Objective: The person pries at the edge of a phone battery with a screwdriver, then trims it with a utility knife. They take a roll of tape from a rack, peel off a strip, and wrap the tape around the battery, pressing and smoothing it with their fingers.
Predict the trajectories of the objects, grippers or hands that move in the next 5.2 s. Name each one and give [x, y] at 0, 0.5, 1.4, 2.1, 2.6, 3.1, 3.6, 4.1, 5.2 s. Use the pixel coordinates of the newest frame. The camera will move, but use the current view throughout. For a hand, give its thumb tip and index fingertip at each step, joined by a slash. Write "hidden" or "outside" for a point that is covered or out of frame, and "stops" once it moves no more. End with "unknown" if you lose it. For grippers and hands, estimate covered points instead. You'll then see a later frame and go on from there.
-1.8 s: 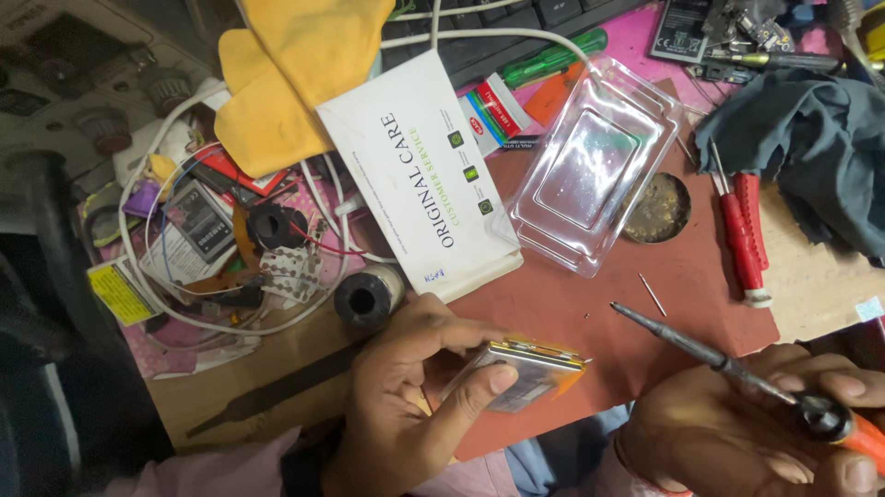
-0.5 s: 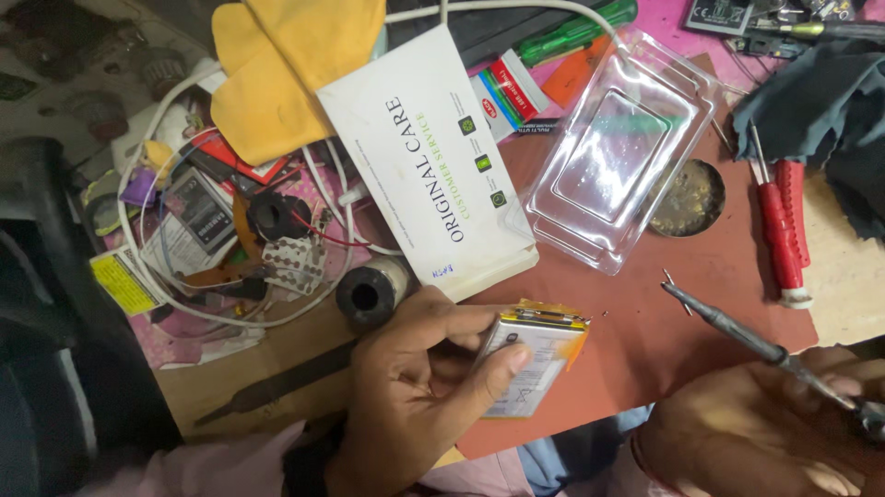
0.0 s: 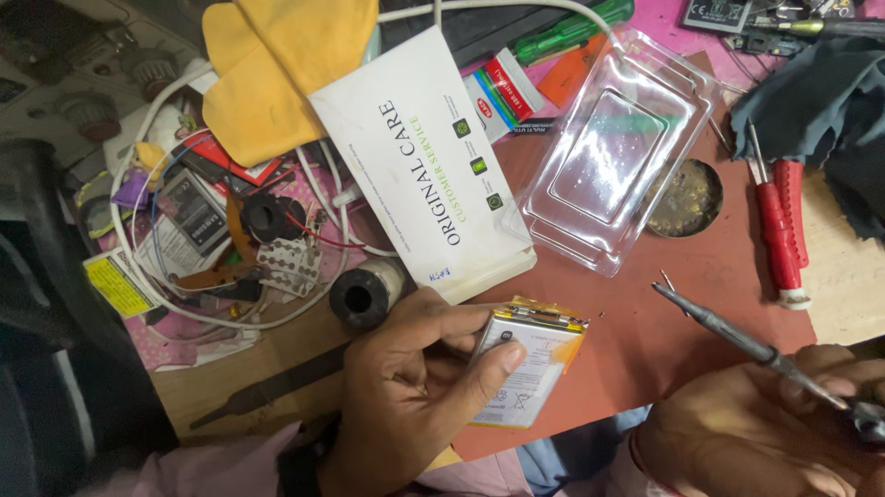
silver phone battery: [526, 367] [512, 380] [516, 386] [519, 382] [516, 383] [531, 378] [536, 375] [536, 374] [546, 374]
soldering iron with orange and yellow handle: [823, 393] [884, 381] [837, 346] [854, 339] [826, 433] [748, 430] [750, 424] [752, 424] [827, 416]
left hand: [508, 358]/[503, 322] [497, 376]/[496, 339] [497, 388]/[490, 353] [499, 384]/[493, 351] [501, 374]/[494, 347] [512, 379]/[505, 349] [520, 372]/[518, 340] stops
right hand: [853, 473]/[862, 399] outside outside outside outside [853, 493]/[872, 469] [834, 466]/[852, 443] [853, 472]/[813, 437] outside/[854, 432]

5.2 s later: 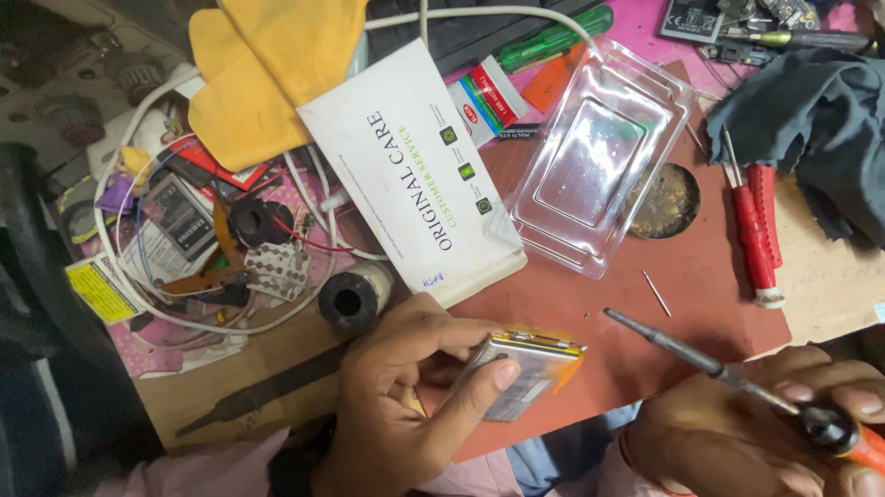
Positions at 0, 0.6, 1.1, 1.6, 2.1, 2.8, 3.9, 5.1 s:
silver phone battery: [527, 373] [520, 375] [526, 371] [521, 368] [518, 364] [520, 363] [535, 396] [532, 396]
soldering iron with orange and yellow handle: [795, 411] [799, 398] [799, 393] [801, 390] [749, 417] [741, 414] [798, 389] [793, 379]
left hand: [501, 371]/[504, 338] [498, 375]/[491, 352] [509, 379]/[487, 362] [513, 375]/[482, 368] [519, 379]/[484, 365] [524, 379]/[486, 360] [510, 405]/[510, 381] [502, 399]/[498, 375]
right hand: [849, 470]/[819, 426] [852, 452]/[829, 414] [858, 447]/[831, 405] [868, 434]/[841, 392] [819, 457]/[811, 407] [840, 457]/[807, 405] [876, 433]/[870, 408] [867, 425]/outside

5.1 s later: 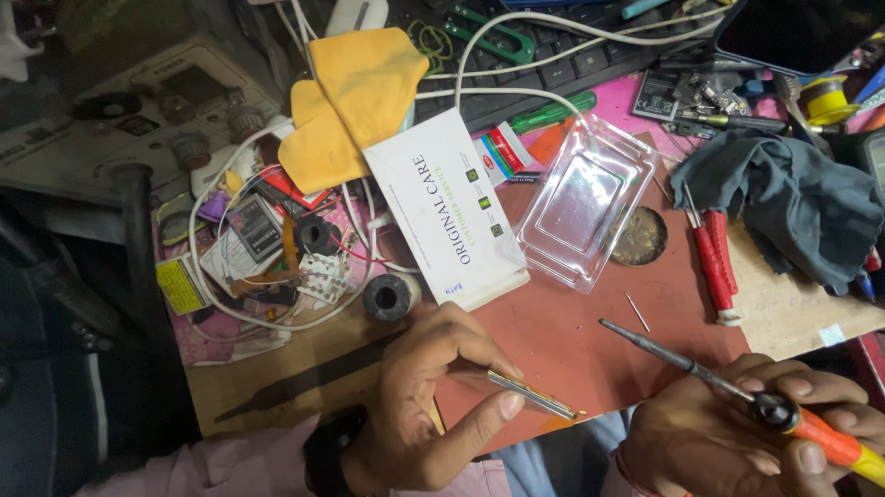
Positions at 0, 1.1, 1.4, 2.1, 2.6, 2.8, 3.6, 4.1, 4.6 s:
silver phone battery: [532, 395] [498, 377] [517, 413] [499, 412] [505, 410] [506, 412] [508, 414] [512, 412] [497, 428]
soldering iron with orange and yellow handle: [758, 402] outside hidden hidden hidden hidden hidden hidden hidden
left hand: [507, 397]/[504, 377] [484, 372]/[490, 341] [520, 396]/[529, 360] [522, 410]/[523, 385] [532, 422]/[531, 391] [535, 420]/[534, 389] [541, 423]/[534, 388] [541, 419]/[529, 384] [519, 414]/[528, 408]
right hand: [818, 439]/[840, 423] outside outside [563, 414]/[606, 370] [560, 417]/[615, 364] [556, 416]/[618, 362] [567, 415]/[631, 368] [622, 403]/[669, 376] [844, 293]/outside

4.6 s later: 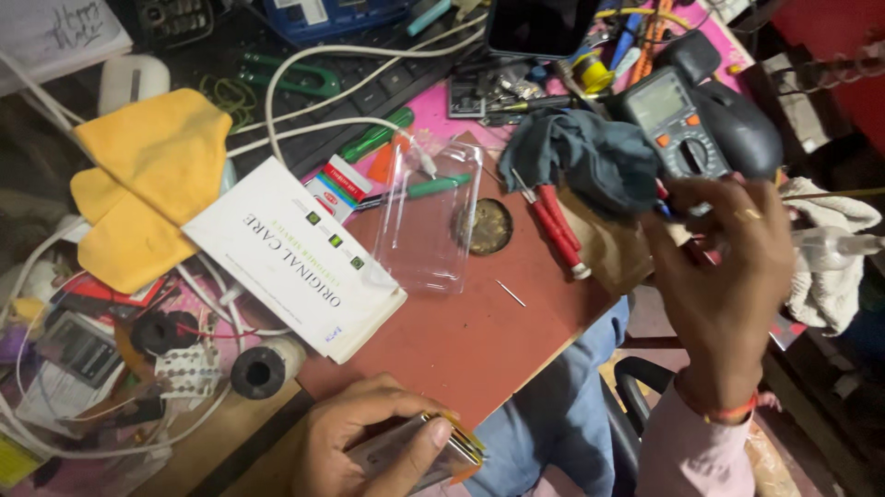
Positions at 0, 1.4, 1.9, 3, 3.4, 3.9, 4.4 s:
blue utility knife: hidden [602, 369] [582, 375] [592, 396] [581, 422] [573, 445] [572, 437]
left hand: [437, 431]/[446, 421] [443, 416]/[438, 419] [439, 408]/[435, 412] [442, 407]/[438, 414] stops
right hand: [651, 226]/[677, 198] [690, 366]/[702, 370] [609, 368]/[637, 345] [618, 406]/[615, 400] [583, 435]/[570, 410] [528, 438]/[528, 430] [530, 431]/[526, 421]

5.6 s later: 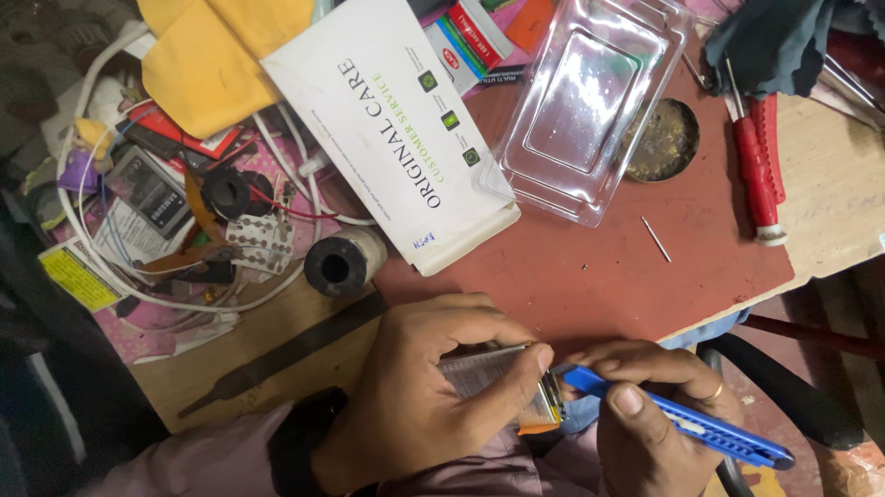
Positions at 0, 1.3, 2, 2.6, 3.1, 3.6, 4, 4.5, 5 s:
silver phone battery: [501, 387] [501, 385] [502, 386] [510, 382] [516, 378] [513, 377] [514, 393] [516, 388] [560, 408]
blue utility knife: [678, 417] [673, 417] [795, 422] [882, 103] stops
left hand: [542, 361]/[532, 359] [541, 357]/[532, 359] [540, 359]/[531, 361] [539, 347]/[534, 338] [540, 345]/[540, 330] [543, 351]/[539, 330] [543, 348]/[534, 339] [541, 352]/[531, 339] [546, 408]/[556, 387]
right hand: [620, 391]/[617, 383] [618, 392]/[616, 381] [738, 387]/[746, 365] outside [581, 387]/[621, 306] [578, 373]/[629, 296] [582, 372]/[638, 302] [582, 378]/[644, 307] [578, 429]/[666, 348]

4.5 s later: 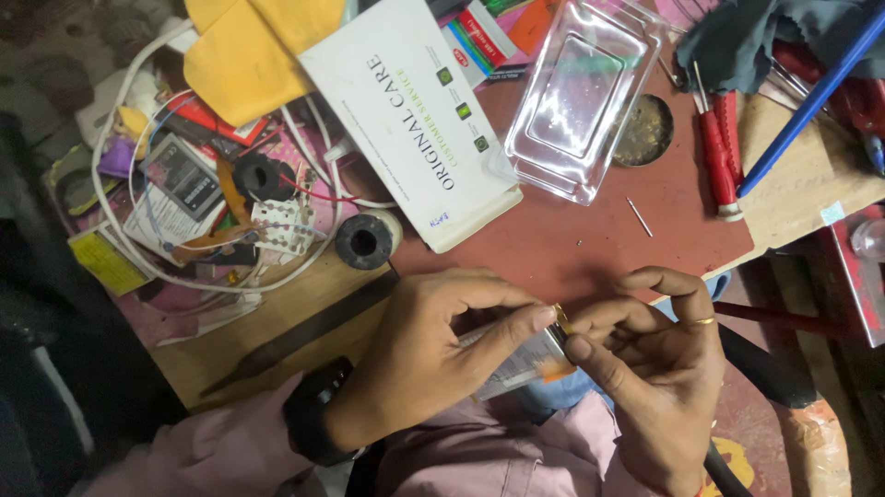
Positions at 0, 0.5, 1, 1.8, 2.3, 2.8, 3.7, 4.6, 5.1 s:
silver phone battery: [519, 356] [561, 368] [554, 372] [520, 312] [527, 311] [525, 311] [518, 319] stops
left hand: [544, 317]/[533, 308] [550, 364]/[558, 347] [548, 378]/[556, 352] [534, 320]/[516, 256] [536, 351]/[526, 248] [536, 349]/[532, 249] [583, 431]/[575, 418] unknown
right hand: [576, 346]/[629, 281] [575, 387]/[650, 312] [568, 385]/[642, 310] [591, 322]/[640, 273] [625, 322]/[685, 277] [662, 313]/[699, 295] [630, 325]/[620, 320] unknown

